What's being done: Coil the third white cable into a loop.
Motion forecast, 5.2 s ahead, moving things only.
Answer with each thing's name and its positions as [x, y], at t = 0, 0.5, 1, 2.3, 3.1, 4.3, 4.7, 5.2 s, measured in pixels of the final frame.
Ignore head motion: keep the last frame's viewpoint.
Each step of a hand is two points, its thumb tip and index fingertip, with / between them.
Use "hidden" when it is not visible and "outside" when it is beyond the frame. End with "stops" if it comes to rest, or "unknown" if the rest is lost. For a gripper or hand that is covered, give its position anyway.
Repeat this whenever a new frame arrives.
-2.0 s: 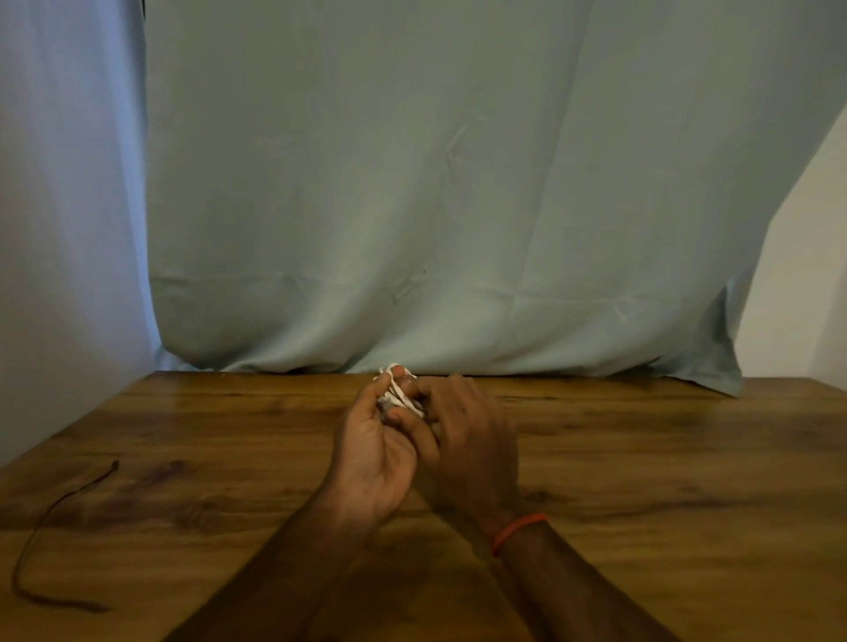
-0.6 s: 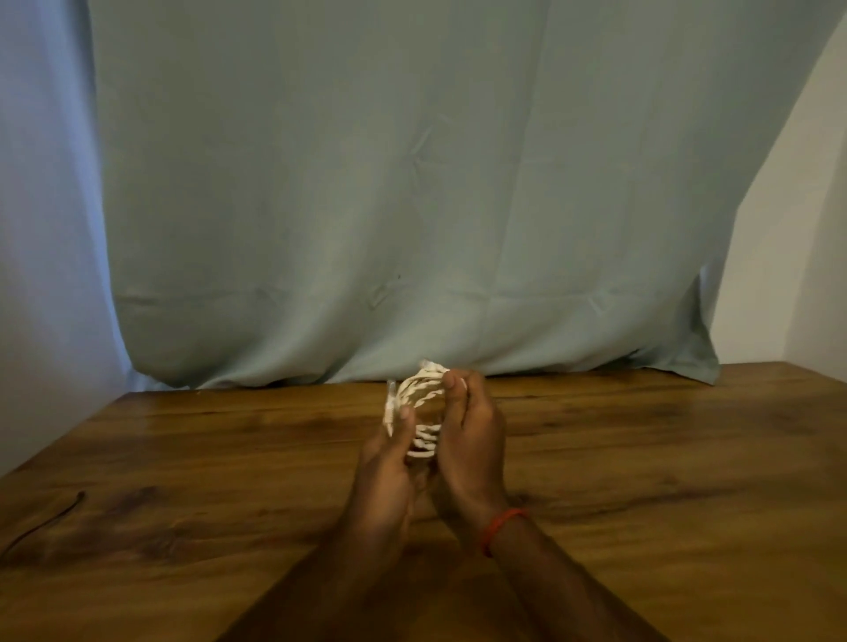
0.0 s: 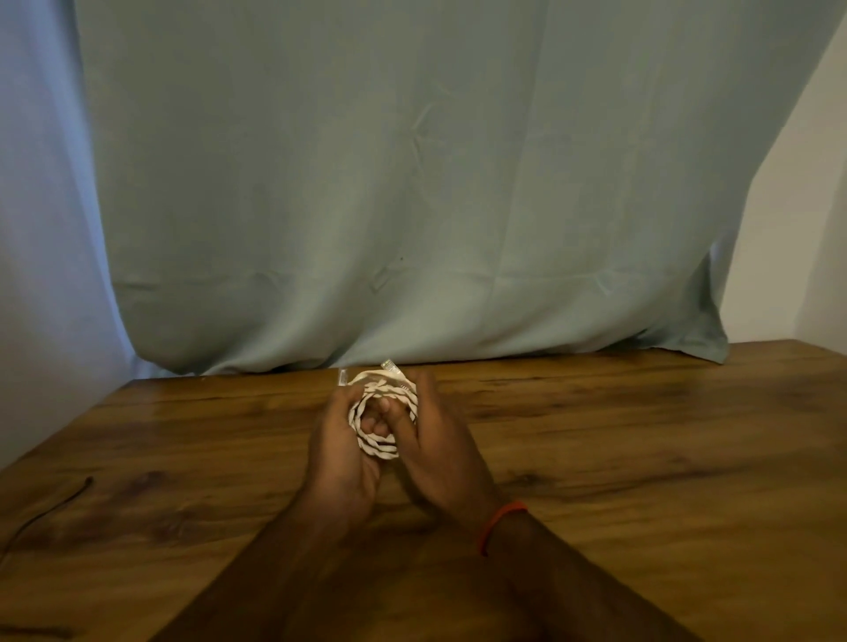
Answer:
white twisted cable: [383, 414] [397, 411] [386, 415] [389, 390] [367, 395] [414, 463] [422, 464] [413, 421]
left hand: [362, 385]/[392, 381] [364, 374]/[405, 381] [329, 361]/[384, 384] [390, 388]/[391, 383] [359, 398]/[356, 402] [394, 400]/[430, 433] [400, 422]/[439, 443] [415, 411]/[411, 407]
right hand: [383, 395]/[393, 388] [413, 395]/[406, 383] [381, 397]/[390, 373] [394, 391]/[416, 353] [377, 386]/[399, 355] [409, 416]/[387, 361] [420, 424]/[392, 382] [407, 391]/[409, 373]

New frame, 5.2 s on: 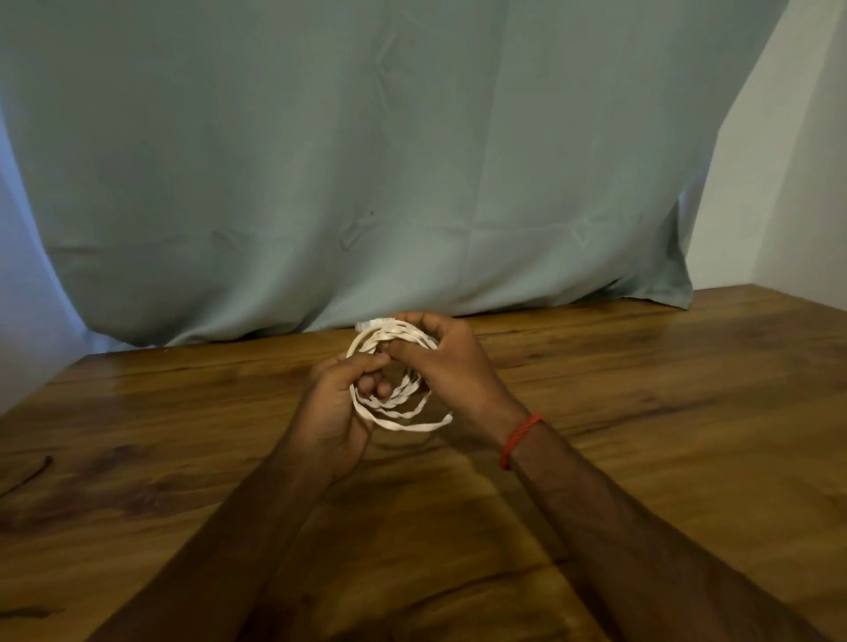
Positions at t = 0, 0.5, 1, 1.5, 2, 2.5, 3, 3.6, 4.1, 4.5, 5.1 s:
white twisted cable: [394, 375] [395, 389] [394, 403] [401, 398] [401, 391] [401, 399] [364, 359] [364, 358] [373, 357] [366, 367] [374, 393]
left hand: [396, 364]/[392, 361] [387, 381]/[378, 350] [381, 368]/[375, 389] [390, 372]/[398, 376] [402, 373]/[411, 364] [404, 394]/[415, 387] [355, 338]/[364, 327] [384, 359]/[376, 340] [393, 368]/[400, 340] [367, 350]/[352, 349] [388, 368]/[377, 370]
right hand: [387, 344]/[387, 326] [391, 364]/[381, 350] [386, 367]/[371, 330] [395, 353]/[410, 357] [394, 347]/[402, 351] [392, 360]/[431, 359] [364, 360]/[361, 344] [364, 346]/[376, 293] [384, 342]/[394, 333] [377, 369]/[381, 338] [378, 363]/[390, 353]

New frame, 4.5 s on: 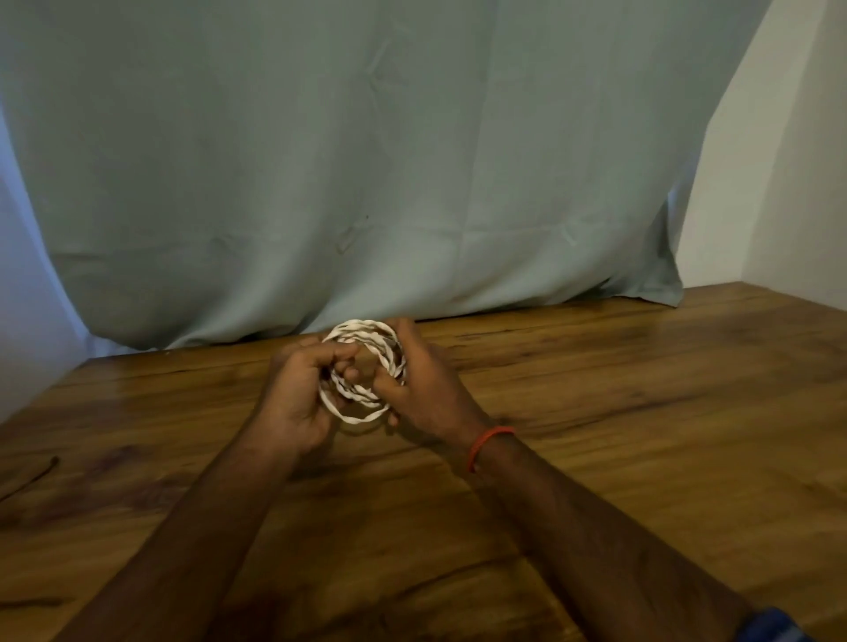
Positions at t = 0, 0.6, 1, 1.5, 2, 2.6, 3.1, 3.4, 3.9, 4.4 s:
white twisted cable: [361, 368] [369, 392] [377, 390] [363, 382] [368, 395] [356, 415] [358, 390] [370, 382] [383, 383] [348, 392]
left hand: [361, 351]/[347, 351] [382, 368]/[372, 371] [380, 373]/[385, 371] [377, 366]/[379, 361] [366, 379]/[371, 375] [363, 380]/[353, 336] [349, 369]/[335, 384] [366, 358]/[365, 365] [392, 365]/[401, 366] [333, 359]/[335, 375]
right hand: [372, 369]/[376, 340] [373, 364]/[384, 354] [374, 369]/[385, 365] [369, 362]/[387, 352] [367, 372]/[373, 348] [366, 378]/[353, 351] [362, 375]/[366, 361] [374, 357]/[371, 358] [401, 353]/[400, 357] [358, 364]/[352, 353]

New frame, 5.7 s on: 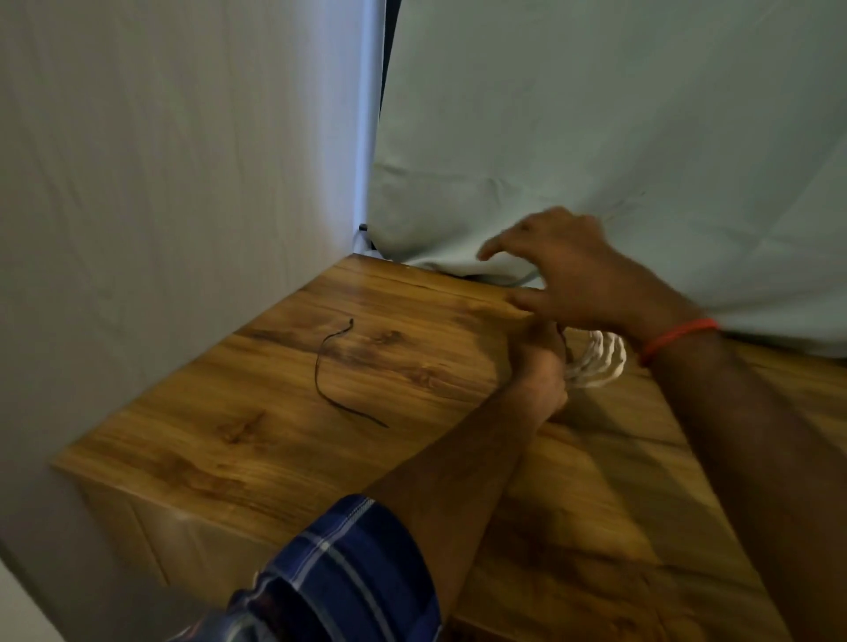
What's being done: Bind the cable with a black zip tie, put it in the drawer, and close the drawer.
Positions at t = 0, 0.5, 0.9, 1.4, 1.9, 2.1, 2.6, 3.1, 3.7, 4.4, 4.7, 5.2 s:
white twisted cable: hidden hidden hidden [536, 324] [520, 321] [530, 325] [564, 342] [557, 342] [552, 347] [577, 325] [586, 337] [591, 339]
black zip tie: [318, 381] [404, 293] [486, 209] [554, 361] [546, 373] [553, 344] [559, 338] [574, 320] [616, 315] [620, 366] [615, 381] [612, 389]

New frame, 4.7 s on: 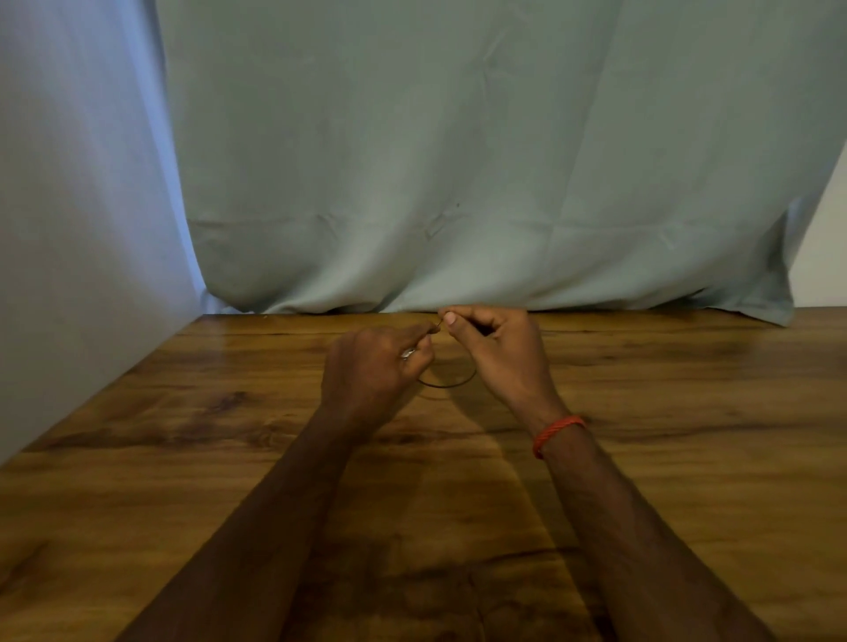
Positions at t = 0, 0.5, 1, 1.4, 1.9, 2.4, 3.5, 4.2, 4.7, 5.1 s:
white twisted cable: [406, 353] [411, 354] [428, 364] [426, 376] [413, 375] [452, 399] [451, 382] [416, 346] [399, 349] [384, 353]
black zip tie: [447, 387] [447, 395] [445, 400] [437, 349] [475, 303] [549, 326] [441, 358] [404, 342] [396, 338] [384, 326]
left hand: [428, 335]/[434, 321] [432, 335]/[440, 323] [429, 326]/[444, 334] [434, 312]/[440, 305] [434, 335]/[435, 325] [479, 371]/[483, 366] [443, 329]/[451, 344] [401, 319]/[413, 330] [388, 306]/[399, 324] [364, 301]/[375, 315]
right hand: [449, 313]/[442, 311] [445, 320]/[439, 319] [444, 324]/[447, 314] [449, 324]/[449, 329] [553, 269]/[544, 270] [624, 288]/[610, 285] [507, 318]/[515, 318] [398, 353]/[407, 370] [399, 353]/[407, 383] [406, 330]/[407, 355]

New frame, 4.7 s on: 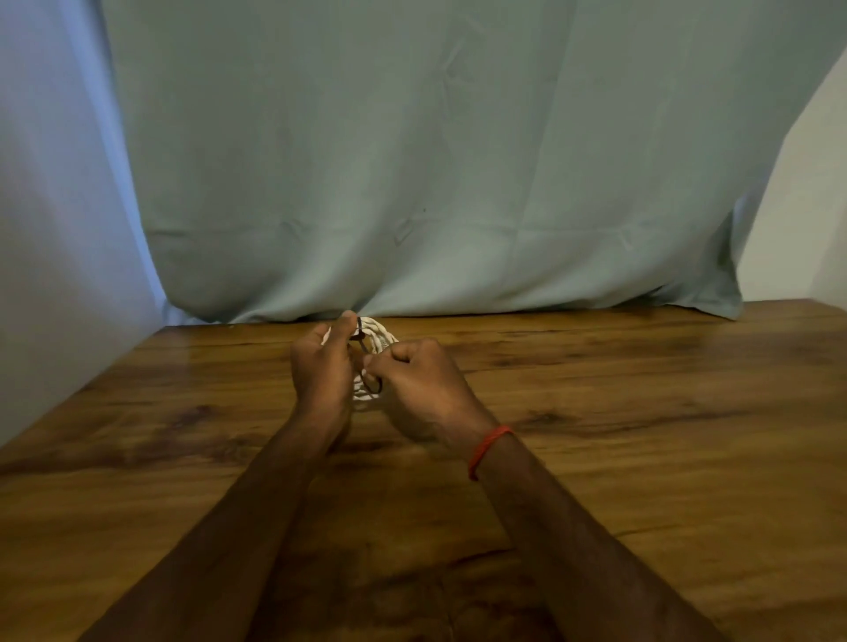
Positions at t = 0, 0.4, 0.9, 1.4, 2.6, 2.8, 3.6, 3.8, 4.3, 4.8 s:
white twisted cable: [367, 355] [352, 360] [414, 399] [421, 394] [383, 367] [383, 360] [369, 346] [388, 369] [406, 384] [409, 380]
black zip tie: [363, 344] [349, 333] [430, 316] [447, 314] [379, 357] [384, 353] [363, 315] [378, 318] [413, 323] [405, 342]
left hand: [353, 313]/[365, 330] [329, 308]/[341, 322] [412, 344]/[409, 369] [434, 354]/[435, 335] [376, 332]/[386, 344] [377, 328]/[388, 346] [342, 302]/[361, 327] [374, 316]/[381, 326] [402, 326]/[398, 346] [410, 325]/[410, 310]
right hand: [365, 359]/[375, 389] [371, 337]/[372, 362] [446, 286]/[425, 298] [423, 353]/[418, 339] [383, 372]/[381, 365] [377, 368]/[392, 368] [379, 335]/[373, 358] [391, 300]/[374, 325] [418, 314]/[416, 301] [410, 319]/[419, 320]

